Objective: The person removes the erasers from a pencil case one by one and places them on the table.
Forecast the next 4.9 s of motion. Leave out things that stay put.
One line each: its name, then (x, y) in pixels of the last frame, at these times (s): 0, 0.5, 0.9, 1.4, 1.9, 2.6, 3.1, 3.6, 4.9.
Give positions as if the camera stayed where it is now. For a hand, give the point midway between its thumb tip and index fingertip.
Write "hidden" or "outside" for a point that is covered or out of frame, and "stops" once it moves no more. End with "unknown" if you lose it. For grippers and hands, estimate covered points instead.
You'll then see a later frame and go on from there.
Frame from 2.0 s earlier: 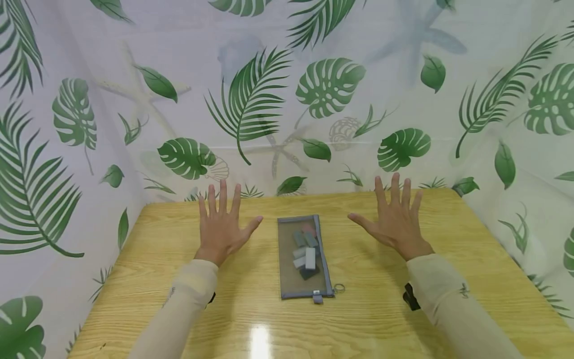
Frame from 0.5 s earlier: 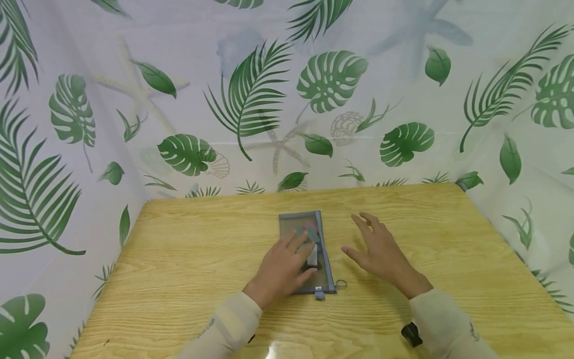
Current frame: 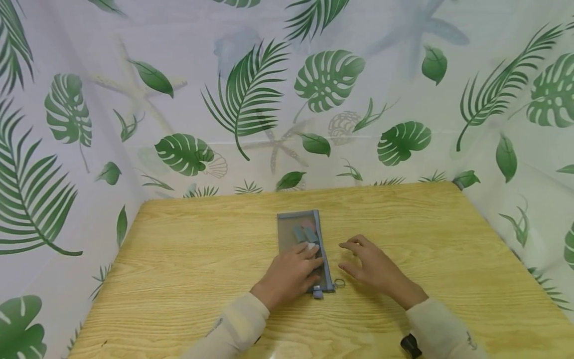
right hand: (344, 249) (341, 270) (343, 277) (345, 278) (342, 274) (342, 272) (341, 270) (340, 269) (339, 261)

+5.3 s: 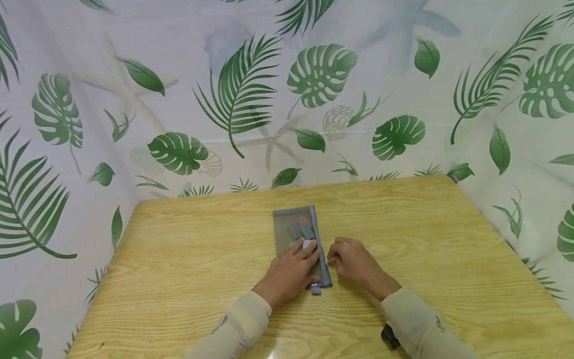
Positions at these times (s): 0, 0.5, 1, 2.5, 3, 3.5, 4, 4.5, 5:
left hand: (326, 257) (325, 257) (325, 257) (325, 257) (325, 252) (322, 234) stops
right hand: (336, 252) (335, 246) (334, 242) (331, 235) (330, 236) (332, 236) (332, 236) (332, 233) (331, 230)

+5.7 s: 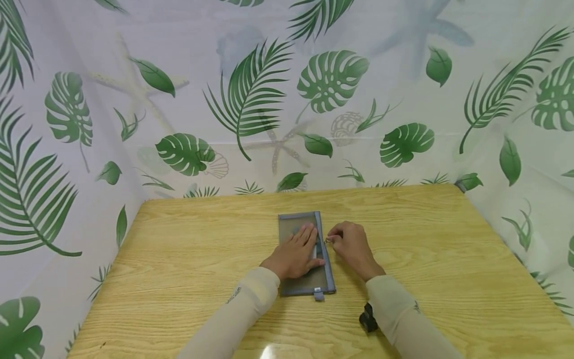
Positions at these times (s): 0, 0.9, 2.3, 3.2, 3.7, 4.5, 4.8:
right hand: (334, 231) (334, 224) (333, 221) (335, 223) (334, 222) (333, 217) (333, 215)

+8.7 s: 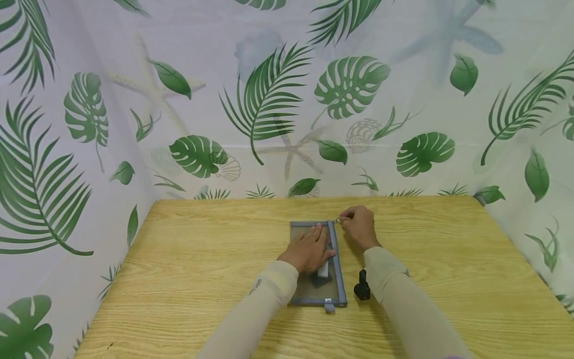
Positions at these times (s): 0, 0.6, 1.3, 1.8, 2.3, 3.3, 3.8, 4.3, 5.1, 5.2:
right hand: (344, 214) (347, 214) (353, 207) (359, 210) (363, 218) (365, 224) stops

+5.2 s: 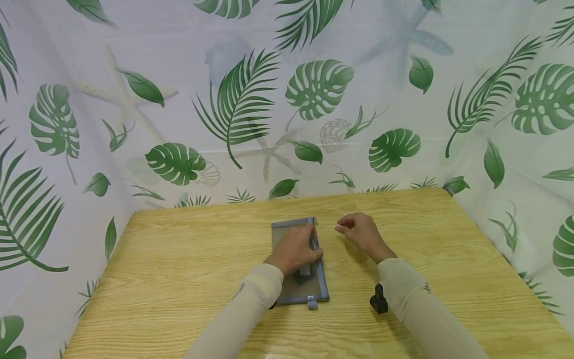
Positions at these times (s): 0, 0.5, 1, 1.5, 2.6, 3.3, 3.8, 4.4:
left hand: (325, 239) (320, 234) (318, 235) (317, 236) (307, 233) (299, 240) (300, 248) (295, 245)
right hand: (341, 222) (341, 223) (329, 231) (323, 241) (323, 245) (326, 249) stops

